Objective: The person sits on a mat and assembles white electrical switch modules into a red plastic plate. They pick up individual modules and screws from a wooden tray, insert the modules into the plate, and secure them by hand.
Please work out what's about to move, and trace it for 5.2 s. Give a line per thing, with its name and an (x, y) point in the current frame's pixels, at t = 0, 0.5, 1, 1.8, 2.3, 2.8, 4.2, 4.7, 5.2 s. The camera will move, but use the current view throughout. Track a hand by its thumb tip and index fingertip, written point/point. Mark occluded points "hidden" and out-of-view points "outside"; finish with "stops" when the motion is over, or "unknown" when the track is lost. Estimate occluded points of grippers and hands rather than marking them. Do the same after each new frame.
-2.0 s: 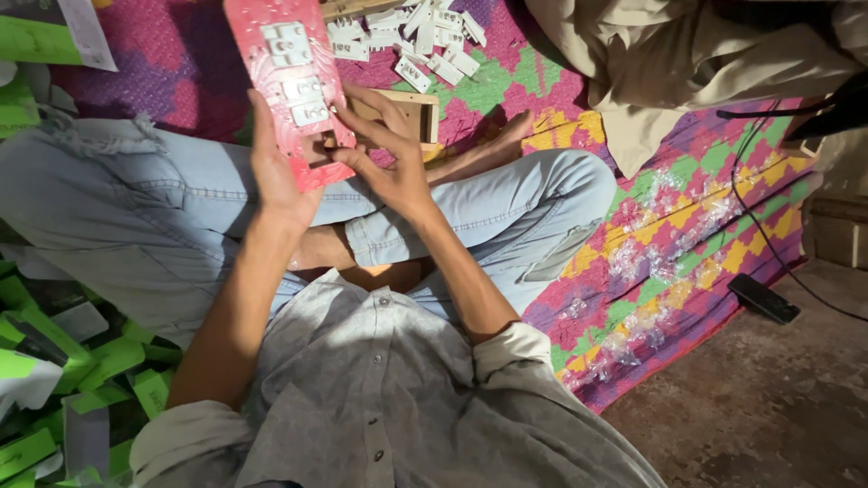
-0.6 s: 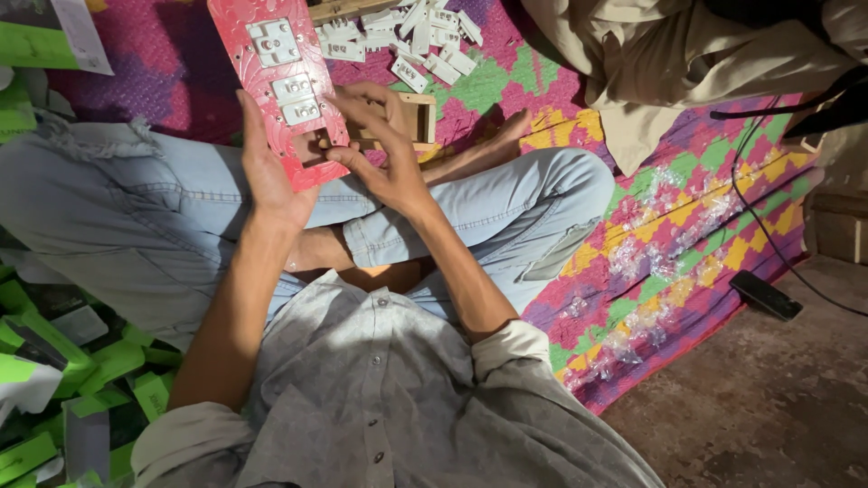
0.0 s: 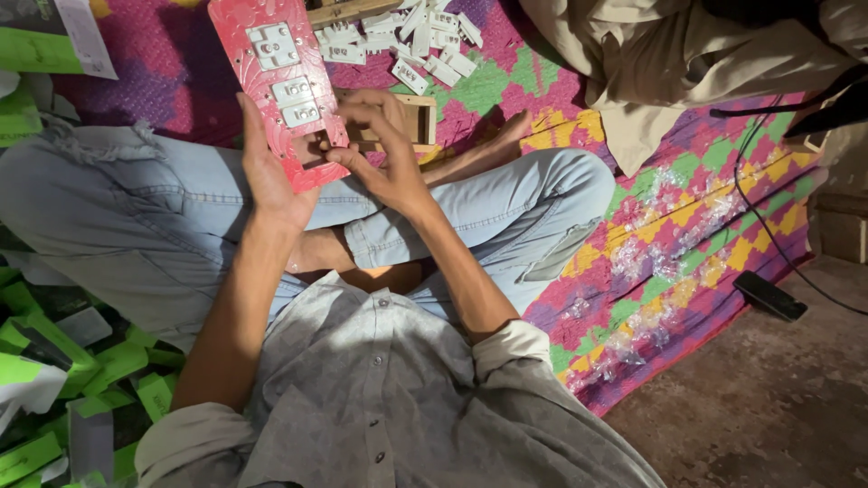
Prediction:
red plastic switch plate: (279, 87) (281, 87) (308, 57) (334, 120) (371, 125) (379, 126) (384, 161) (387, 166) (389, 147)
left hand: (233, 99)/(298, 72) (234, 97)/(301, 74) (292, 113)/(304, 96) (249, 116)/(287, 90) (340, 138)/(348, 124) (360, 144)/(302, 74) (407, 193)/(362, 127) (384, 188)/(376, 134) (394, 176)/(367, 115)
right hand: (327, 158)/(337, 119) (326, 152)/(336, 113) (327, 158)/(318, 127) (414, 89)/(406, 134) (378, 118)/(419, 93) (410, 93)/(427, 101) (410, 9)/outside unknown

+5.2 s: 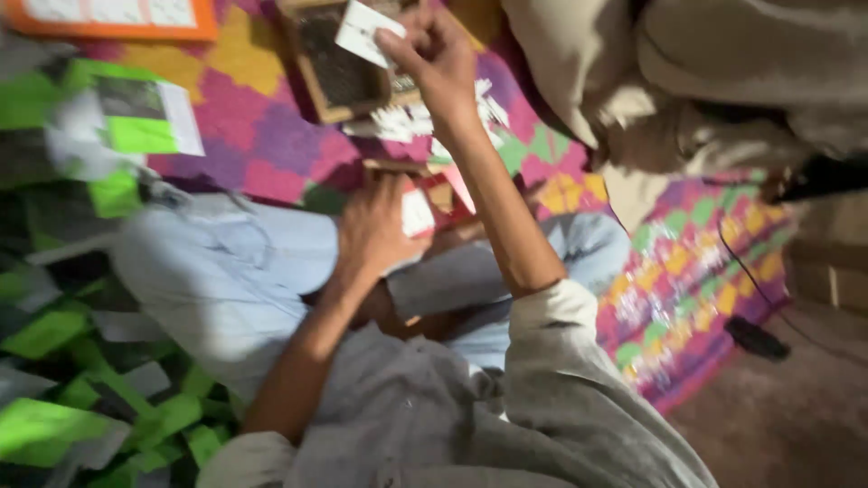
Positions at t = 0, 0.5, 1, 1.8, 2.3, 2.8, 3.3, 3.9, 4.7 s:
white socket module: (369, 33) (433, 186) (429, 191) (439, 196) (445, 197) (436, 195) (434, 203) (433, 202) (435, 209)
left hand: (425, 232)/(406, 180) (416, 225)/(398, 183) (411, 222)/(398, 183) (400, 220)/(403, 176) (420, 230)/(406, 185) (437, 239)/(396, 183) (431, 236)/(396, 190) (428, 229)/(396, 191) (426, 236)/(400, 195)
right hand: (380, 38)/(395, 31) (446, 201)/(448, 201) (437, 203)/(463, 211) (336, 73)/(322, 51) (353, 65)/(353, 62) (484, 139)/(497, 138) (454, 180)/(452, 170) (452, 181)/(450, 175) (431, 196)/(442, 185)

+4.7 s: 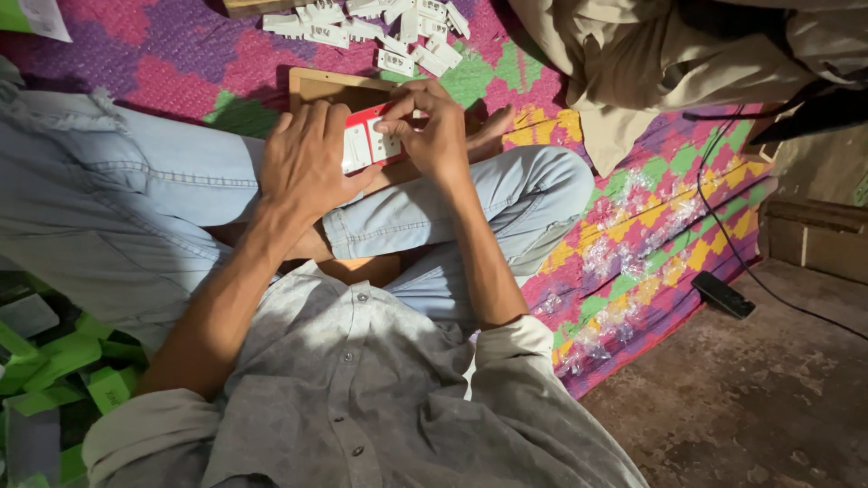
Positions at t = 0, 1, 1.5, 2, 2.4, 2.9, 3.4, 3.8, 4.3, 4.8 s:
red plastic switch plate: (357, 145) (213, 74) (230, 83) (253, 88) (285, 99) (324, 134) stops
white socket module: (384, 138) (195, 19) (214, 28) (241, 34) (283, 47) (330, 89) stops
left hand: (375, 170)/(341, 119) (199, 62)/(213, 19) (182, 64)/(239, 36) (207, 70)/(270, 49) (243, 69)/(304, 62) (289, 102)/(341, 103) (286, 102)/(341, 104) (289, 104)/(345, 110) (295, 109)/(350, 118) (290, 107)/(349, 118)
right hand: (381, 123)/(392, 110) outside outside outside (383, 21)/(385, 20) (368, 97)/(359, 82) (358, 103)/(357, 89) (360, 105)/(363, 88) stops

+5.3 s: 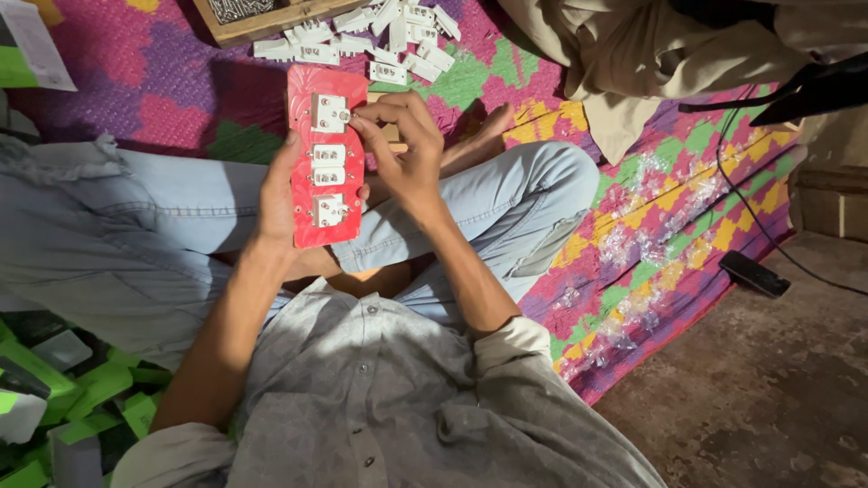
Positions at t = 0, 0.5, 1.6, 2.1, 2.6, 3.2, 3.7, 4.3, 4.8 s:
red plastic switch plate: (325, 156) (325, 156) (326, 157) (324, 157) (305, 150) (303, 152) (307, 141) (290, 156) (282, 159)
white socket module: (330, 113) (327, 113) (328, 116) (328, 116) (305, 103) (303, 105) (311, 101) (272, 119) (260, 120)
left hand: (289, 133)/(347, 137) (284, 131)/(344, 137) (284, 132)/(348, 137) (282, 134)/(347, 142) (257, 126)/(323, 117) (255, 126)/(321, 115) (296, 136)/(307, 108) (280, 114)/(259, 97) (268, 111)/(248, 100)
right hand: (358, 123)/(363, 110) (355, 123)/(361, 108) (354, 124)/(357, 109) (347, 131)/(360, 111) (337, 153)/(345, 114) (335, 151)/(342, 111) (339, 154)/(350, 119) (338, 173)/(336, 151) outside

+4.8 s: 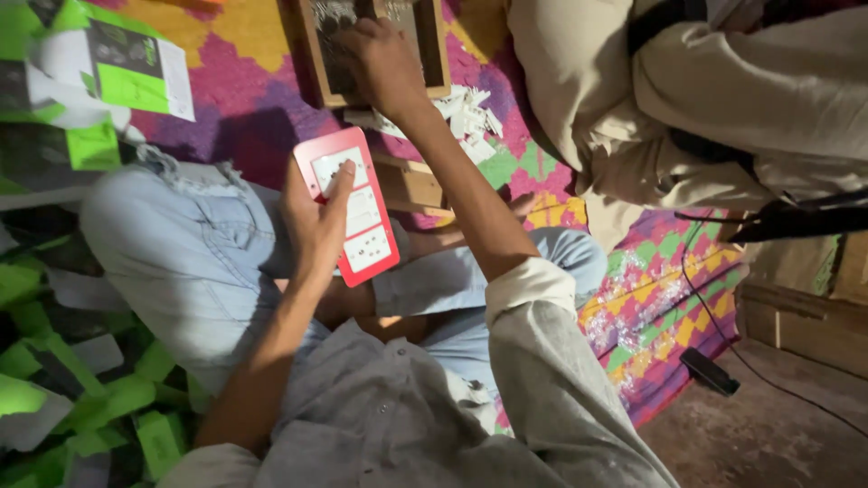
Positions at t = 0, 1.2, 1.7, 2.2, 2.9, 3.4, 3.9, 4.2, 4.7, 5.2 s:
red plastic switch plate: (349, 206) (353, 206) (339, 206) (325, 196) (404, 201) (415, 232) (434, 235) (417, 211) (333, 137) (286, 124)
white socket module: (339, 171) (348, 173) (335, 176) (322, 164) (395, 170) (395, 215) (398, 227) (376, 211) (337, 184) (323, 186)
left hand: (349, 166)/(333, 154) (358, 170)/(341, 155) (345, 176)/(325, 160) (331, 169)/(315, 158) (389, 231)/(387, 166) (391, 253)/(405, 195) (422, 279)/(398, 205) (420, 256)/(369, 190) (315, 205)/(328, 172) (252, 165)/(325, 148)
right hand: (344, 58)/(337, 39) (390, 177)/(388, 167) (375, 182)/(370, 171) (362, 175)/(365, 160) (434, 200)/(430, 185) (445, 215)/(435, 203) (453, 201)/(444, 201) (423, 152)/(430, 168) (418, 64)/(417, 54) (399, 59)/(400, 48)

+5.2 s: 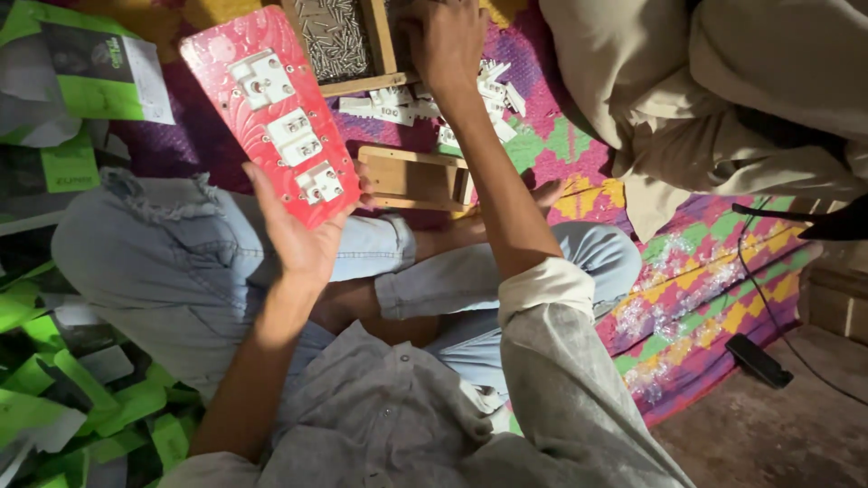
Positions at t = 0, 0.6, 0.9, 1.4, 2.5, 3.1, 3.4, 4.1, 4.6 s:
red plastic switch plate: (275, 119) (308, 115) (330, 122) (361, 121) (325, 121) (301, 111) (267, 98) (293, 153) (309, 112)
white socket module: (320, 184) (334, 168) (351, 171) (372, 171) (340, 175) (322, 168) (306, 167) (304, 179) (330, 164)
left hand: (241, 169)/(322, 140) (274, 148)/(337, 126) (298, 150)/(336, 123) (324, 149)/(370, 125) (292, 150)/(333, 112) (268, 141)/(310, 103) (237, 159)/(287, 111) (254, 170)/(284, 105) (277, 150)/(315, 114)
right hand: (407, 25)/(409, 12) (412, 111)/(412, 107) (393, 173)/(388, 160) (397, 183)/(394, 170) (369, 185)/(372, 175) (429, 162)/(429, 151) (478, 163)/(481, 154) (390, 157)/(396, 151) (399, 149)/(400, 146)

